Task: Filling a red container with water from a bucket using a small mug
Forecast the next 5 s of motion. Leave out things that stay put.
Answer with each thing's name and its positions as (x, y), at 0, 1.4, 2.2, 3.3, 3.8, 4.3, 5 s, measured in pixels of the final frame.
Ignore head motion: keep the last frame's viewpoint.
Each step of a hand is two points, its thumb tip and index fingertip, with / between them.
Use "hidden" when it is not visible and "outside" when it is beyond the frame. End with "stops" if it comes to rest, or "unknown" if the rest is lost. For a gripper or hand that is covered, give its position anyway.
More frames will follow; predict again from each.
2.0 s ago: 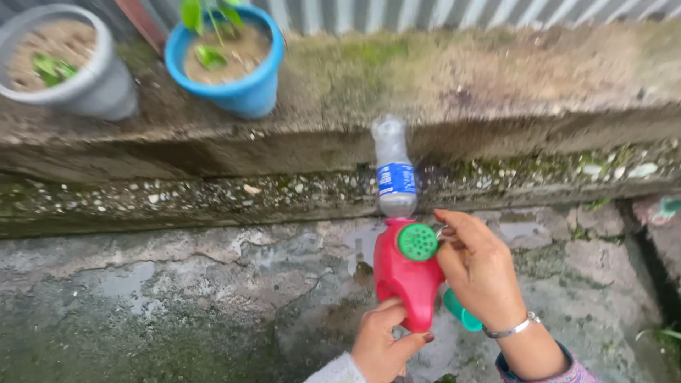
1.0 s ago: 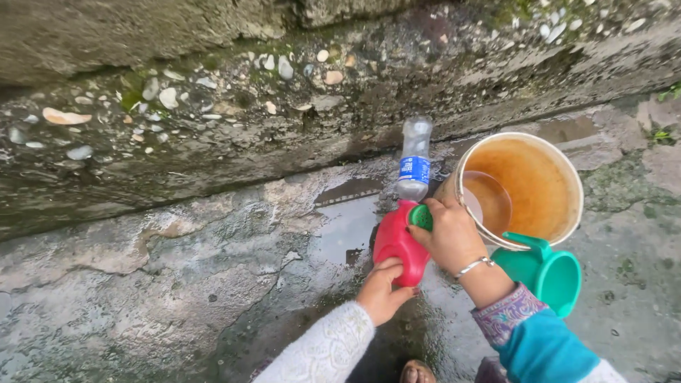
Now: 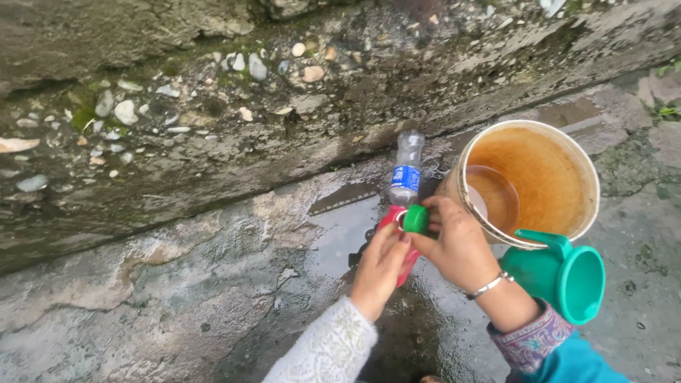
green perforated cap: (416, 219) (419, 254) (419, 263) (413, 256) (401, 254) (398, 249) (386, 249)
teal plastic mug: (555, 279) (543, 174) (477, 195) (512, 181) (492, 197) (464, 222) (450, 237)
left hand: (413, 236)/(406, 223) (431, 268)/(432, 259) (430, 279)/(431, 272) (424, 271)/(425, 264) (412, 265)/(417, 263) (408, 260)/(412, 254) (397, 261)/(401, 255)
right hand: (405, 240)/(423, 203) (572, 166)/(614, 181) (470, 193)/(487, 191) (548, 178)/(549, 192) (563, 187)/(554, 195) (535, 204)/(525, 227) (510, 212)/(512, 235)

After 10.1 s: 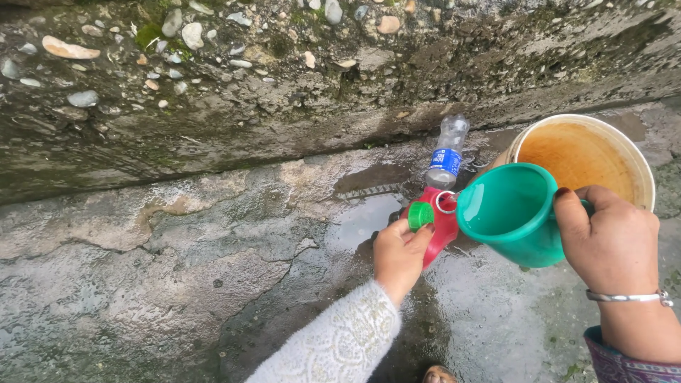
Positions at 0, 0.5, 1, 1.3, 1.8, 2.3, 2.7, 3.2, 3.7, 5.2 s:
teal plastic mug: (511, 213) (511, 214) (513, 214) (514, 214) (515, 213) (514, 211) (515, 210) (514, 206) (510, 202) (528, 178)
right hand: (567, 194)/(572, 214) (567, 194)/(576, 219) (568, 195)/(583, 222) (567, 194)/(583, 221) (567, 194)/(585, 219) (561, 193)/(578, 204) (556, 192)/(577, 200) (549, 192)/(575, 207) (535, 193)/(563, 202) (580, 165)/(591, 172)

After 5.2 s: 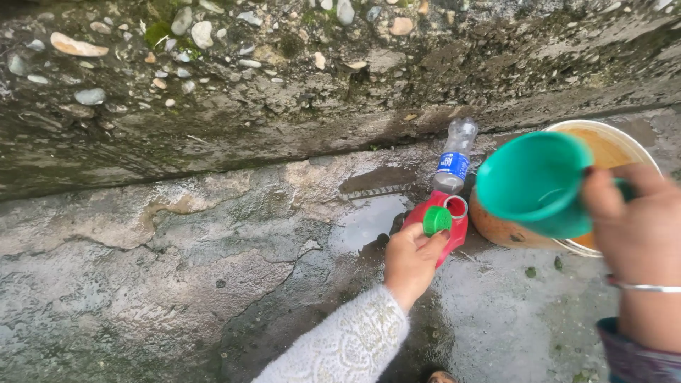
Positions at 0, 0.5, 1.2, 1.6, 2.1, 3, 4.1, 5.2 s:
green perforated cap: (437, 221) (524, 212) (532, 208) (533, 208) (533, 209) (430, 210) (422, 208) (422, 208)
teal plastic mug: (536, 184) (551, 186) (514, 199) (510, 200) (512, 202) (523, 213) (500, 231) (501, 232)
left hand: (449, 234)/(450, 231) (535, 227)/(532, 228) (542, 219)/(541, 215) (543, 219)/(544, 215) (545, 222)/(544, 216) (442, 222)/(446, 215) (431, 217)/(435, 214) (432, 218)/(436, 217)
right hand: (591, 172)/(602, 179) (566, 193)/(584, 182) (519, 201)/(528, 195) (515, 203)/(525, 197) (531, 201)/(539, 197) (581, 232)/(578, 221) (536, 241)/(541, 229) (535, 239)/(547, 243)

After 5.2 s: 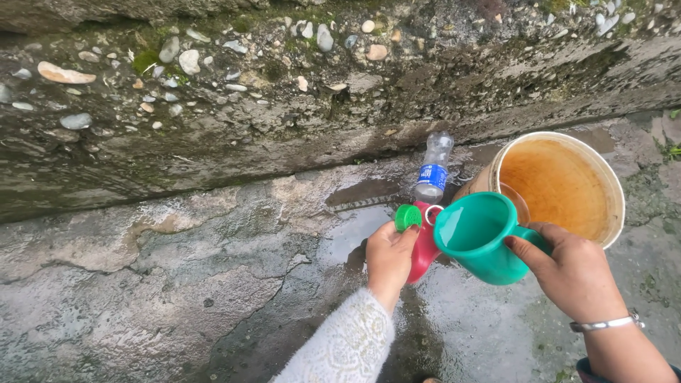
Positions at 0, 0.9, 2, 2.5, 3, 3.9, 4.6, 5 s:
right hand: (513, 242)/(523, 245) (511, 241)/(519, 228) (508, 240)/(519, 223) (506, 239)/(520, 223) (503, 238)/(518, 227) (500, 238)/(516, 220) (497, 236)/(514, 218) (496, 234)/(512, 220)

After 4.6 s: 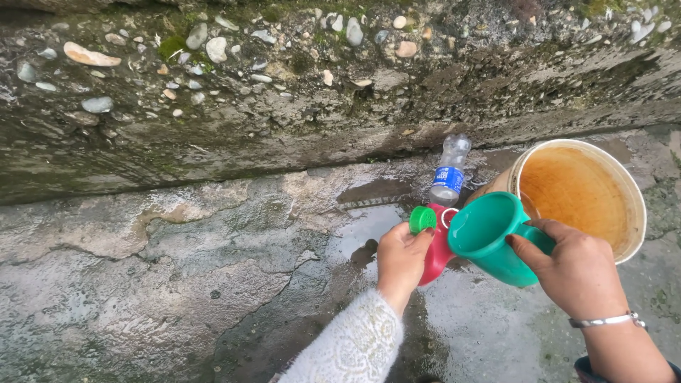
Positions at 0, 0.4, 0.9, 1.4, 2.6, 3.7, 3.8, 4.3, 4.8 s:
teal plastic mug: (495, 237) (494, 237) (492, 236) (492, 236) (490, 233) (487, 229) (486, 229) (496, 222) (545, 200)
left hand: (432, 229)/(435, 227) (432, 230)/(434, 227) (432, 231)/(435, 227) (435, 231)/(439, 228) (436, 231)/(439, 229) (432, 234)/(438, 231) (432, 233)/(437, 230) (427, 234)/(431, 228) (420, 238)/(427, 235)
right hand: (515, 243)/(531, 225) (513, 241)/(530, 227) (510, 240)/(527, 221) (509, 239)/(527, 223) (499, 234)/(522, 232) (492, 226)/(518, 228) (491, 226)/(513, 226) (517, 219)/(534, 208) (558, 195)/(573, 192)

